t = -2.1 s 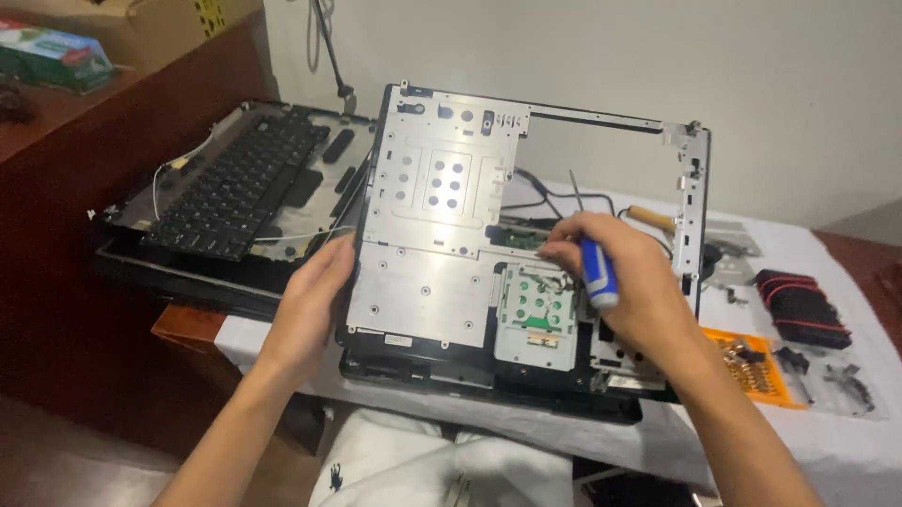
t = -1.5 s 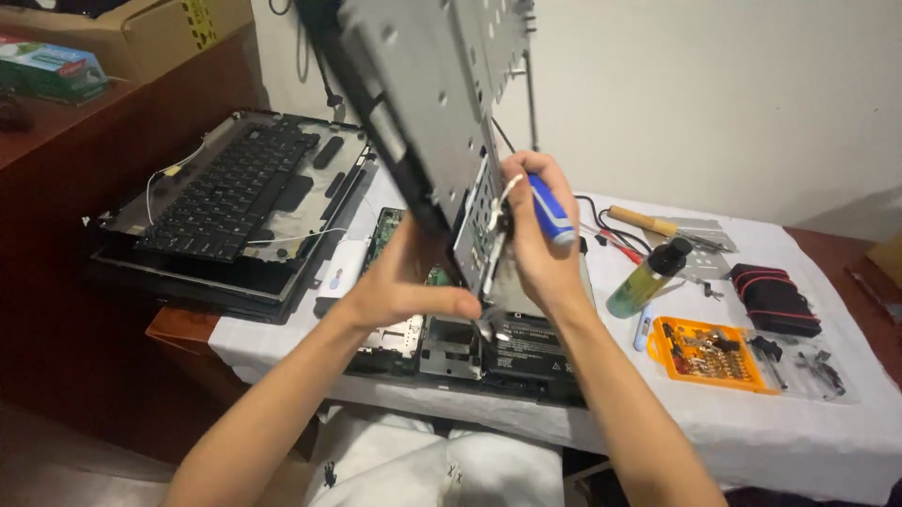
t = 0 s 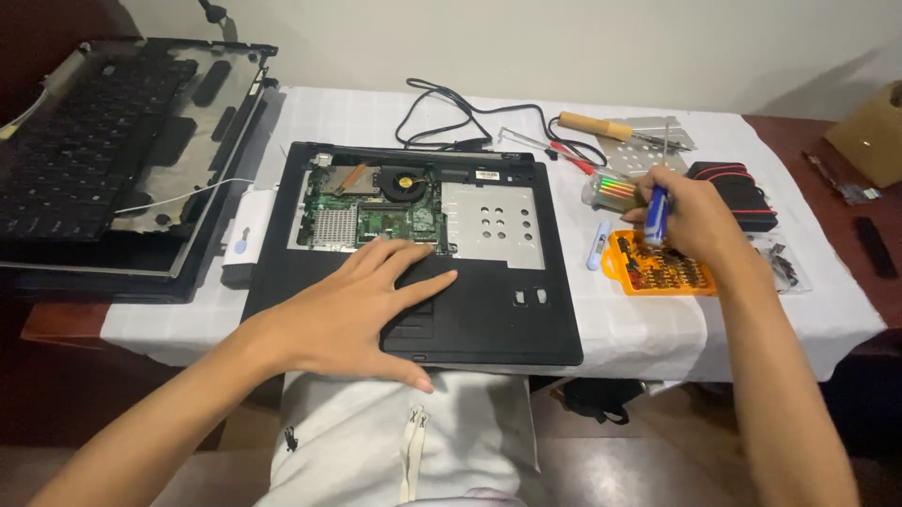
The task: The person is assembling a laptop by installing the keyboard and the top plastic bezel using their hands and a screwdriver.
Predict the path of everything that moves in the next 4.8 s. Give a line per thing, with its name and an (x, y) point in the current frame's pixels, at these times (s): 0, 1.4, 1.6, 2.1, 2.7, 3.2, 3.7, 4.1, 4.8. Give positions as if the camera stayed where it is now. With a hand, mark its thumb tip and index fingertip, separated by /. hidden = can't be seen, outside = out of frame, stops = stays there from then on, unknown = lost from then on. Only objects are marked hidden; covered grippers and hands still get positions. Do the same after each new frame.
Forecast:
black laptop keyboard: (87, 144) (87, 144) (87, 144) (86, 122) (410, 194) (412, 206) (414, 207) (414, 209) (412, 219)
blue-handled screwdriver: (657, 211) (609, 229) (615, 232) (636, 236) (603, 286) (582, 295) stops
left hand: (432, 388)/(454, 272) (328, 253)/(320, 221) (178, 181)/(107, 141) (147, 183)/(7, 122) (378, 269)/(390, 162) (379, 245)/(402, 165) (414, 191)/(410, 160) (424, 188)/(410, 162) (414, 194)/(403, 176)
right hand: (652, 216)/(653, 208) (624, 211)/(578, 202) (625, 208)/(578, 199) (595, 236)/(615, 226) (567, 256)/(589, 266) (544, 273)/(568, 280) (547, 272)/(571, 281) (550, 272)/(573, 284) (546, 263)/(560, 276)

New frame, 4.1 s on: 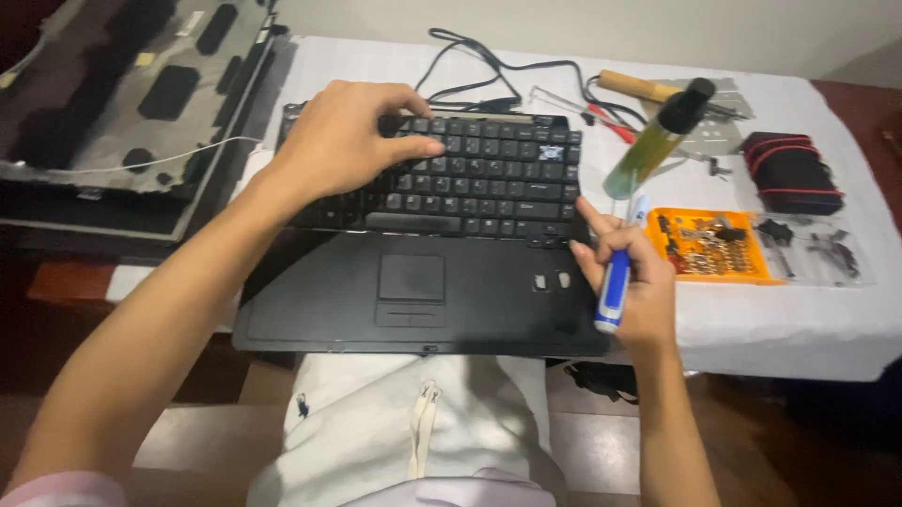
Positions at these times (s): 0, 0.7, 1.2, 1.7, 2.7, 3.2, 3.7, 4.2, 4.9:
black laptop palmrest case with metal underside: (420, 246) (419, 244) (422, 243) (422, 243) (394, 270) (267, 483) outside outside (354, 463)
black laptop keyboard: (430, 175) (415, 185) (426, 192) (382, 191) (236, 227) hidden hidden outside (388, 405)
long black plastic bezel strip: (87, 77) (87, 77) (87, 77) (87, 77) (87, 77) (87, 77) (87, 77) outside (294, 69)
blue-handled screwdriver: (615, 282) (612, 278) (611, 276) (609, 240) (631, 322) outside outside outside outside
left hand: (442, 151)/(427, 121) (430, 158)/(419, 138) (433, 172)/(419, 154) (323, 189)/(268, 128) (205, 204)/(160, 120) outside outside outside (212, 313)/(180, 106)
right hand: (577, 251)/(603, 266) (574, 241)/(589, 257) (570, 239)/(585, 255) (557, 221)/(591, 223) (572, 260)/(639, 281) (621, 428)/(738, 497) (605, 496)/outside outside (640, 399)/(731, 457)

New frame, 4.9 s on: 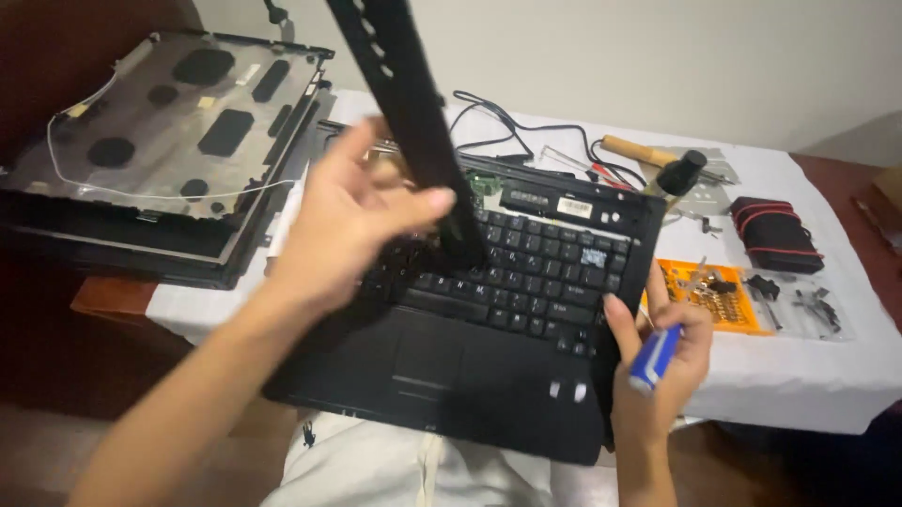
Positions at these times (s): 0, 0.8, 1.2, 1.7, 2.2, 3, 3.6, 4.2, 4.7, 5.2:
black laptop palmrest case with metal underside: (458, 317) (496, 296) (469, 337) (464, 335) (468, 331) (482, 330) (475, 333) (474, 325) (499, 302) (494, 320)
black laptop keyboard: (486, 275) (495, 268) (469, 301) (463, 305) (464, 304) (477, 305) (470, 305) (475, 281) (495, 285) (491, 293)
long black plastic bezel strip: (409, 113) (404, 171) (577, 152) (452, 255) (454, 263) (473, 264) (464, 251) (409, 331) (423, 360) (416, 388)
blue-handled screwdriver: (657, 355) (677, 351) (645, 370) (638, 352) (632, 283) (653, 289) (650, 302) (656, 297) (684, 291) (558, 339)
left hand: (450, 203)/(431, 133) (514, 211)/(507, 234) (505, 203)/(522, 198) (433, 244)/(462, 231) (422, 263)/(448, 235) (441, 244)/(430, 224) (378, 187)/(373, 189) (362, 242)/(348, 201) (371, 205)/(359, 229) (372, 214)/(376, 232)
right hand: (612, 303)/(657, 328) (627, 295)/(672, 317) (594, 326)/(637, 344) (606, 298)/(630, 314) (594, 246)/(621, 259) (620, 241)/(641, 259) (643, 253)/(646, 271) (621, 243)/(656, 268) (656, 229)/(683, 260) (517, 289)/(543, 309)

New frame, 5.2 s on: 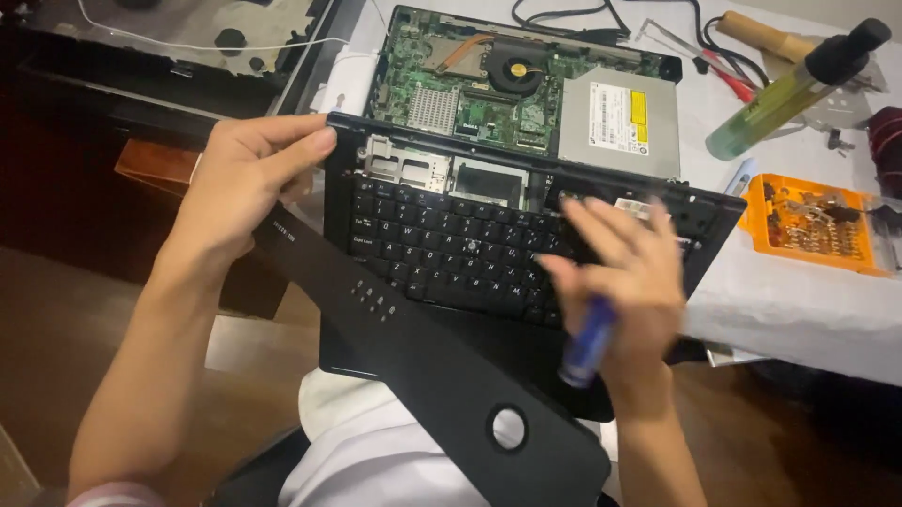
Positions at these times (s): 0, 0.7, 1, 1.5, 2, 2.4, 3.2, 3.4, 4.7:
black laptop keyboard: (500, 261) (499, 273) (498, 275) (499, 280) (518, 274) (509, 294) (509, 284) (507, 286) (500, 282)
long black plastic bezel strip: (409, 345) (276, 396) (203, 385) (230, 385) (294, 380) (570, 267) (540, 227) (539, 227) (530, 218)
blue-handled screwdriver: (589, 338) (546, 320) (556, 316) (538, 334) (622, 356) (803, 364) (764, 362) (752, 361) (745, 339)
left hand: (333, 135)/(340, 163) (329, 160)/(335, 90) (331, 178)/(362, 136) (348, 192)/(382, 155) (275, 119)/(280, 70) (419, 91)/(406, 88) (392, 112)/(391, 140) (431, 160)/(399, 143) (393, 184)/(372, 143)
right hand: (538, 260)/(572, 292) (492, 252)/(541, 276) (502, 239)/(550, 280) (510, 255)/(526, 285) (553, 288)/(605, 312) (782, 277)/(796, 311) (717, 265)/(785, 315) (714, 263)/(773, 312) (695, 256)/(756, 288)

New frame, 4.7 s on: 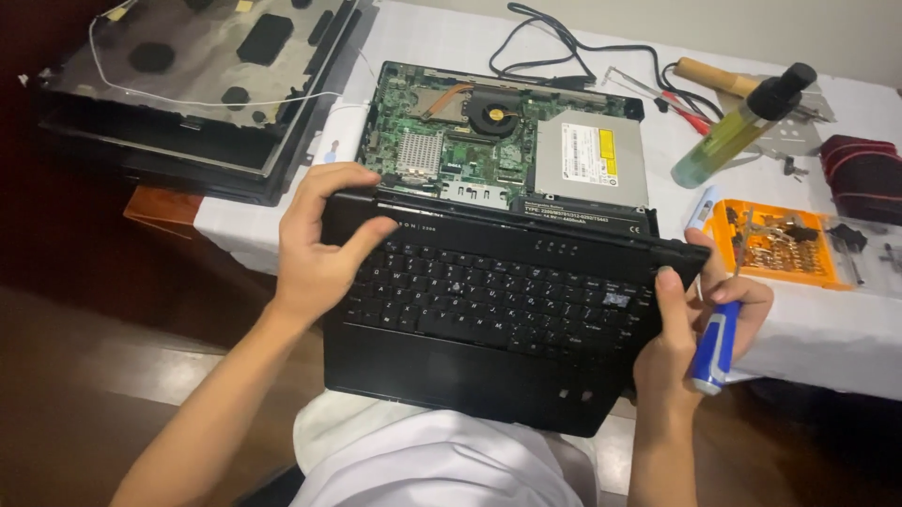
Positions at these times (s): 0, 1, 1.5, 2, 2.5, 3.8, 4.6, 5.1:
left hand: (390, 216)/(371, 181) (378, 211)/(375, 187) (350, 200)/(371, 193) (371, 192)/(369, 164) (365, 198)/(369, 182) (358, 209)/(363, 195) (366, 203)/(370, 189) (365, 203)/(369, 191)
right hand: (665, 271)/(720, 297) (663, 275)/(718, 293) (667, 276)/(713, 295) (660, 280)/(712, 303) (659, 279)/(709, 302) (686, 284)/(711, 303) (715, 287)/(708, 280) (684, 280)/(707, 276)

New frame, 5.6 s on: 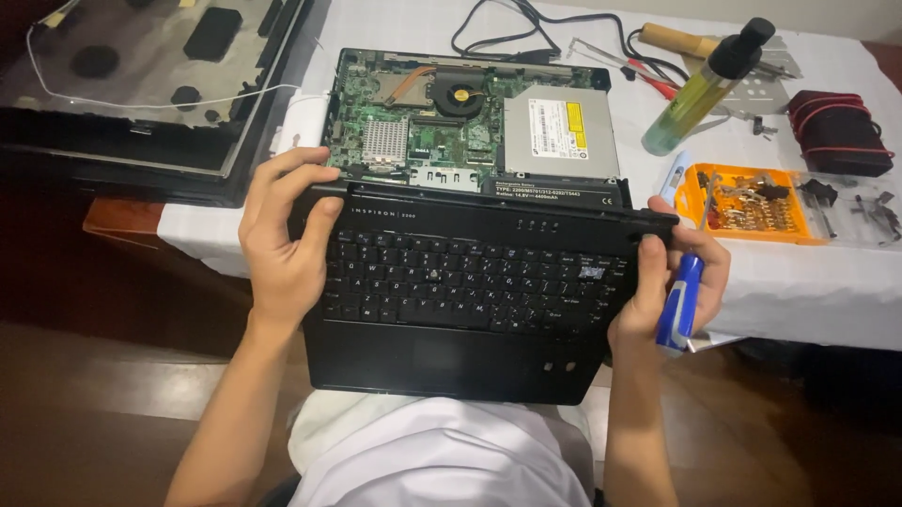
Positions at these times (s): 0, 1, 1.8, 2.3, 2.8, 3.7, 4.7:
blue-handled screwdriver: (681, 299) (684, 306) (677, 304) (682, 317) (682, 313) (685, 315) (691, 314)
left hand: (334, 189)/(335, 170) (318, 190)/(331, 176) (322, 197)/(329, 182) (342, 196)/(336, 180) (341, 196)/(338, 182) (319, 216)/(338, 186) (331, 189)/(342, 167)
right hand: (655, 240)/(679, 237) (676, 245)/(679, 239) (655, 240)/(676, 237) (659, 248)/(685, 249) stops

